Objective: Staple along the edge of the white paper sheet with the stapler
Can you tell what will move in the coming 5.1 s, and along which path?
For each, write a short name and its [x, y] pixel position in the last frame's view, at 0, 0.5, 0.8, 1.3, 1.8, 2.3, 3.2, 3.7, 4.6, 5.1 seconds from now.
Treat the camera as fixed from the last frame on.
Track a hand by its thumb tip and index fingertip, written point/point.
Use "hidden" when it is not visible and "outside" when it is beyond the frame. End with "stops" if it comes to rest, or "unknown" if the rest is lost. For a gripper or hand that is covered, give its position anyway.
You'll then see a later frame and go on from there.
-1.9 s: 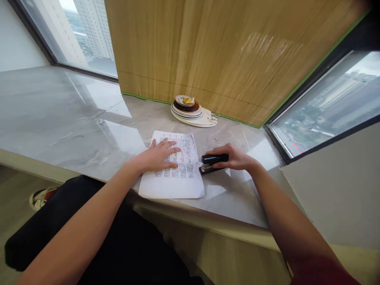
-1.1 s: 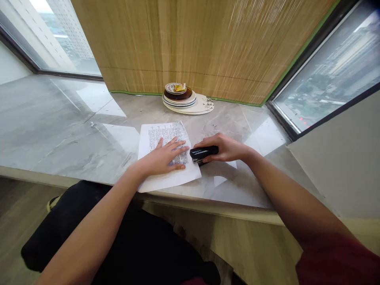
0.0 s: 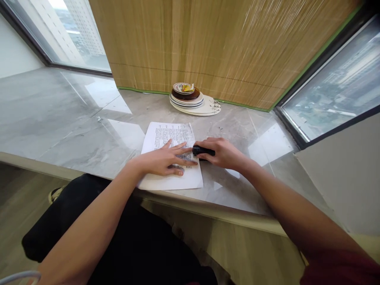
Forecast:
black stapler: [204, 151] [202, 152] [201, 153] [211, 151] [183, 132] [189, 143] [184, 147] [184, 147] [184, 147] [167, 141]
white printed paper sheets: [170, 156] [170, 156] [170, 156] [170, 156] [170, 156] [196, 164] [187, 165] [143, 161] [168, 163] [164, 167]
left hand: [182, 174]/[196, 166] [182, 174]/[195, 167] [182, 174]/[196, 167] [181, 174]/[195, 165] [162, 131]/[165, 131] [129, 111]/[140, 122] [112, 105]/[122, 113] [89, 98]/[101, 108] [160, 152]/[162, 136] [160, 153]/[162, 136]
right hand: [198, 155]/[192, 147] [196, 155]/[192, 148] [196, 155]/[191, 149] [207, 158]/[203, 151] [174, 133]/[181, 131] [185, 144]/[187, 142] [179, 134]/[181, 125] [138, 127]/[139, 116] [173, 129]/[172, 121] [171, 146]/[168, 139]

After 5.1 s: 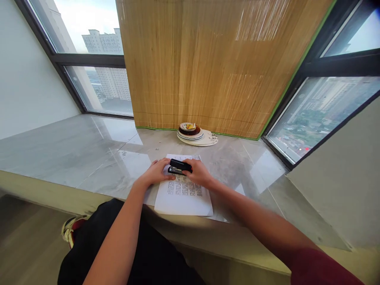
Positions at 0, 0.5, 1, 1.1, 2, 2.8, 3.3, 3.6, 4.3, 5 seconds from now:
black stapler: [180, 167] [183, 164] [183, 164] [183, 164] [178, 162] [182, 157] [186, 163] stops
left hand: [174, 178]/[175, 164] [173, 173]/[174, 164] [171, 170]/[173, 164] [171, 170]/[173, 165] [164, 159]/[170, 157] [177, 159]/[174, 157] [184, 163]/[179, 165] [166, 147]/[165, 151] [161, 152]/[160, 148] [157, 157]/[160, 157]
right hand: [184, 172]/[181, 166] [196, 156]/[195, 163] [196, 159]/[203, 164] [195, 159]/[202, 165] [184, 169]/[177, 169] [177, 170]/[175, 164] [179, 169]/[177, 170] [202, 152]/[198, 151] [214, 149]/[212, 148] [194, 153]/[192, 156]

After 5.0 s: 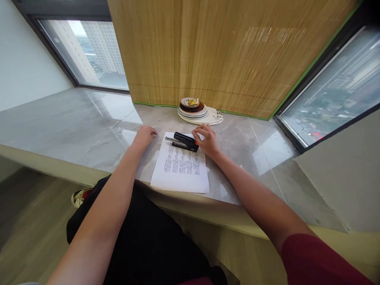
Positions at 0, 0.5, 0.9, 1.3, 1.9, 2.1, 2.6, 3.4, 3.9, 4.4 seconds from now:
black stapler: [185, 142] [185, 144] [186, 142] [187, 142] [190, 142] [197, 138] [192, 144] [219, 137] [223, 148] [216, 158]
left hand: [154, 136]/[157, 137] [165, 132]/[166, 133] [170, 139]/[171, 137] [171, 141]/[173, 138] [171, 142]/[173, 140] [173, 142]/[173, 140] [179, 148]/[176, 140] [191, 158]/[193, 154] [195, 162]/[198, 157] [197, 171]/[201, 159]
right hand: [193, 131]/[191, 135] [184, 144]/[181, 136] [185, 144]/[181, 136] [185, 144]/[181, 136] [186, 143]/[181, 136] [191, 138]/[186, 133] [188, 143]/[182, 138] [220, 140]/[213, 132] [222, 154]/[213, 145] [220, 163]/[209, 155]

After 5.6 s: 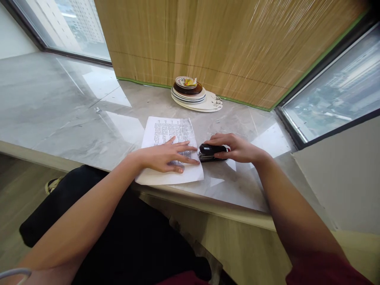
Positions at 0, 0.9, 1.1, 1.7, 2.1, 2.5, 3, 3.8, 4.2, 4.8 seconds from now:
black stapler: [213, 152] [205, 151] [204, 150] [201, 153] [196, 153] [205, 152] [210, 126] [212, 142] stops
white printed paper sheets: [170, 151] [174, 153] [174, 154] [174, 154] [174, 154] [174, 154] [174, 154] [211, 171] [216, 166] [145, 154]
left hand: [184, 171]/[199, 165] [187, 176]/[199, 168] [188, 176]/[200, 169] [188, 177]/[201, 168] [188, 177]/[200, 168] [187, 176]/[199, 168] [165, 125]/[171, 123] [124, 103]/[137, 113] [118, 101]/[127, 104] [89, 98]/[100, 104]
right hand: [212, 157]/[201, 147] [202, 155]/[192, 147] [201, 155]/[191, 149] [200, 156]/[187, 152] [199, 157]/[193, 156] [202, 159]/[197, 151] [206, 123]/[205, 120] [222, 129]/[216, 134] [216, 131]/[215, 123] [150, 121]/[149, 112]

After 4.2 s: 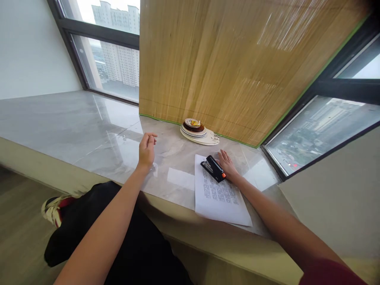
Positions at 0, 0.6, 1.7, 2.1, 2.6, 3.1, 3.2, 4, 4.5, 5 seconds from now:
black stapler: [214, 169] [214, 169] [184, 159] [181, 160] [183, 159] [184, 159] [184, 159] [185, 155] [181, 155] [188, 157]
white printed paper sheets: [218, 192] [161, 175] [193, 184] stops
left hand: [153, 135]/[158, 137] [133, 132]/[138, 135] [172, 163]/[174, 158] [171, 163]/[173, 158] [171, 164]/[172, 160] [171, 164]/[173, 159] [171, 164]/[172, 159] [170, 151]/[169, 145] [169, 151]/[174, 151] [172, 150]/[173, 147]
right hand: [217, 161]/[216, 154] [165, 148]/[165, 141] [182, 166]/[184, 162] [184, 163]/[182, 155] [194, 152]/[196, 161] [195, 153]/[195, 161] [195, 153]/[195, 161] [186, 157]/[183, 153] [183, 163]/[176, 161] [187, 158]/[187, 154]

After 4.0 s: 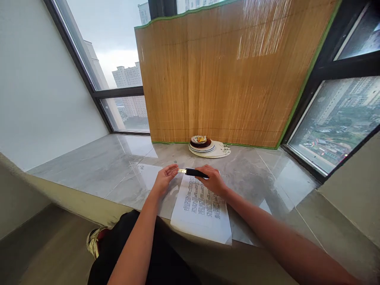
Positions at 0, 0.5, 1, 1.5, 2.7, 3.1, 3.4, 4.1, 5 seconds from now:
left hand: [180, 172]/[179, 166] [180, 172]/[184, 171] [181, 171]/[183, 167] [189, 180]/[194, 172] [175, 163]/[175, 167] [181, 165]/[179, 161] [178, 170]/[176, 167] [174, 170]/[178, 172] [180, 166]/[181, 165]
right hand: [196, 176]/[193, 172] [194, 182]/[186, 182] [198, 175]/[197, 172] [185, 188]/[182, 184] [222, 161]/[224, 164] [234, 161]/[234, 162] [214, 161]/[210, 162] [211, 162]/[208, 162] [225, 164]/[224, 165]

